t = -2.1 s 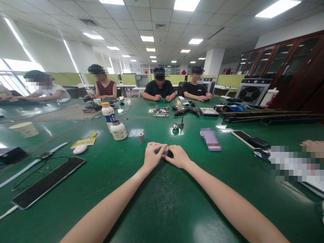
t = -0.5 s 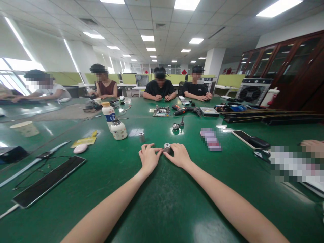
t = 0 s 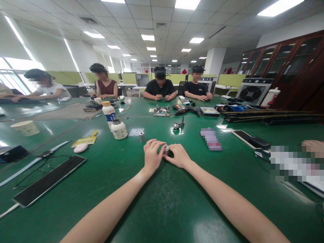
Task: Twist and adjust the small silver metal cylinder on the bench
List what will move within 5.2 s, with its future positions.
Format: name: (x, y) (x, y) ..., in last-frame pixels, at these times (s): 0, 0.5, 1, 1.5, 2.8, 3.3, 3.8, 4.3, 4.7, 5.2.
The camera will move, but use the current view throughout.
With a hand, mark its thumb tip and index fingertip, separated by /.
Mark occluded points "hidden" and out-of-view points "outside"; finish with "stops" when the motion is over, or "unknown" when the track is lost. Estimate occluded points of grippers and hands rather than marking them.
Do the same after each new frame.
left hand: (164, 146)/(165, 144) (166, 147)/(167, 146) (167, 148)/(169, 146) (166, 147)/(167, 147) (163, 146)/(162, 148) (161, 152)/(165, 144) (162, 147)/(165, 145) (165, 147)/(168, 144) stops

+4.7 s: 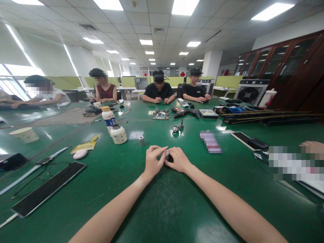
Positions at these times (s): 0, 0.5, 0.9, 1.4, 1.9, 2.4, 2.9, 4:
left hand: (165, 152)/(168, 148) (166, 154)/(170, 148) (166, 154)/(168, 149) (166, 151)/(167, 150) (167, 151)/(168, 149) (167, 151)/(168, 149) (167, 151)/(168, 149) (160, 148)/(160, 149)

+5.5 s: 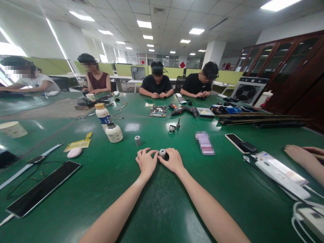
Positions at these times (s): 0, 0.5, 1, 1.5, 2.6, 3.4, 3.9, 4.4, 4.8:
left hand: (157, 152)/(157, 151) (160, 149)/(160, 147) (163, 151)/(164, 150) (163, 151)/(164, 150) (158, 152)/(158, 152) (162, 150)/(163, 148) (163, 151)/(164, 147) (164, 154)/(164, 146) (164, 155)/(165, 149)
right hand: (159, 157)/(163, 154) (160, 157)/(162, 154) (161, 157)/(163, 153) (161, 157)/(163, 153) (160, 156)/(163, 152) (160, 156)/(164, 153) (160, 157)/(164, 154) (167, 152)/(165, 146) (163, 151)/(162, 150)

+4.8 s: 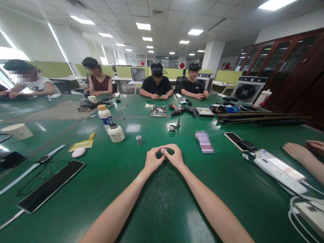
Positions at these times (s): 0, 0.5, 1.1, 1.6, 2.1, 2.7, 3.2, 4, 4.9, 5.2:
right hand: (163, 150)/(163, 149) (172, 146)/(172, 146) (165, 146)/(164, 146) (163, 149)/(162, 148) (163, 149)/(164, 150) (171, 145)/(171, 144) (171, 144)/(170, 144) (164, 148)/(166, 150) (165, 146)/(166, 148) (172, 148)/(173, 150)

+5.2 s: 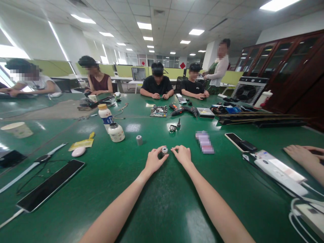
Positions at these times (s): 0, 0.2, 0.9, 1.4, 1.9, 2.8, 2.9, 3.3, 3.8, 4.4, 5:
right hand: (172, 148)/(173, 150) (172, 148)/(172, 150) (164, 148)/(166, 150) (166, 145)/(168, 147) (172, 152)/(172, 151) (164, 148)/(167, 150) (164, 147)/(168, 149) (166, 145)/(166, 145) (171, 151)/(174, 153) (165, 147)/(166, 148) (164, 149)/(164, 149)

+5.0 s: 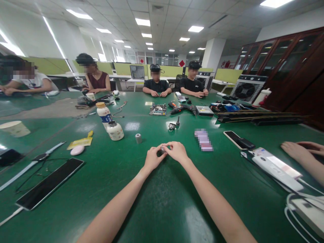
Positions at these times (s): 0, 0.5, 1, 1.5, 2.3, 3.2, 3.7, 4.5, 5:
right hand: (163, 147)/(163, 147) (170, 144)/(170, 143) (171, 145)/(170, 144) (165, 146)/(164, 144) (165, 143)/(165, 143) (166, 144)/(166, 143) (165, 143)/(168, 147) (172, 147)/(173, 148) (173, 142)/(172, 141)

